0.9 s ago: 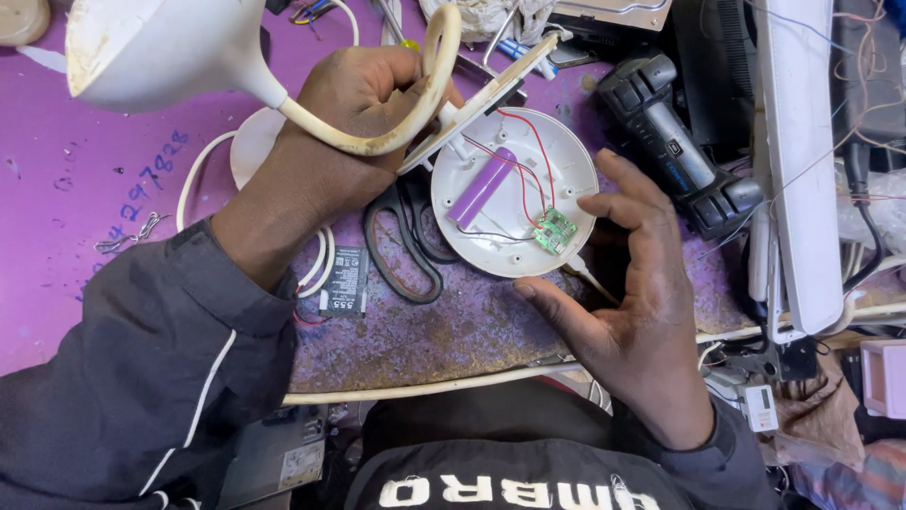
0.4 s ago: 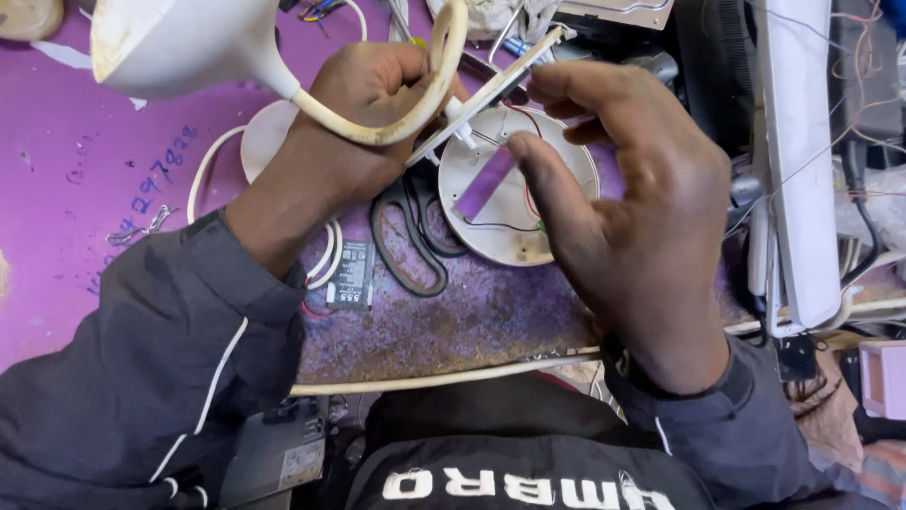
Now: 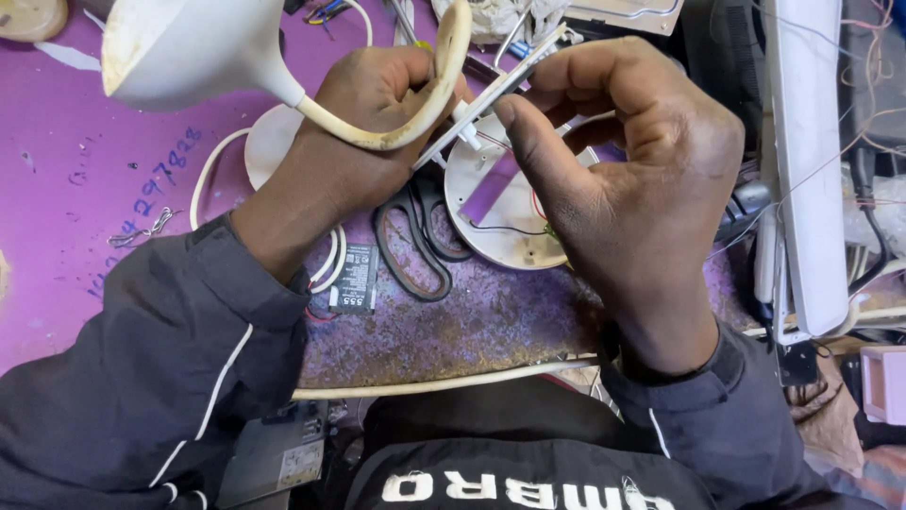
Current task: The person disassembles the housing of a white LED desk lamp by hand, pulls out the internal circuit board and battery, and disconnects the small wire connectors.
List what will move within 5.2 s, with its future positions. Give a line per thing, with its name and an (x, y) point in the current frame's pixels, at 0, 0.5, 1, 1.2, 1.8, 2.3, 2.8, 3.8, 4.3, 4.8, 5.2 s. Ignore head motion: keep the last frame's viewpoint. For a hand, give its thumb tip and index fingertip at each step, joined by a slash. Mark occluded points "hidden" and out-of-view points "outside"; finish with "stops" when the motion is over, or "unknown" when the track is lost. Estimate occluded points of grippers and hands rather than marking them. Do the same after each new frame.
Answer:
white gooseneck lamp with base cover: (371, 139) (383, 149) (380, 147) (382, 147) (374, 143) (372, 139) (371, 135) (478, 88) (452, 85) (444, 89) (438, 92)
small black switch with red wires: (518, 89) (527, 99) (528, 94) (534, 91) (533, 91) (536, 93) (536, 92) (543, 77) (546, 69) (543, 79) (539, 81)
left hand: (460, 93)/(465, 124) (466, 80)/(437, 128) (467, 83)/(460, 129) (466, 82)/(450, 130) (466, 89)/(460, 137) (469, 96)/(452, 143) (466, 110)/(450, 145) (412, 64)/(394, 92) (534, 85)/(508, 66) (515, 77)/(488, 80) (509, 73)/(483, 88)
right hand: (506, 96)/(537, 98) (541, 94)/(548, 108) (510, 99)/(547, 104) (538, 91)/(547, 106) (553, 86)/(548, 103) (556, 84)/(546, 112) (559, 88)/(547, 113) (585, 34)/(609, 45) (552, 49)/(566, 59) (542, 63)/(557, 75) (545, 65)/(553, 80)

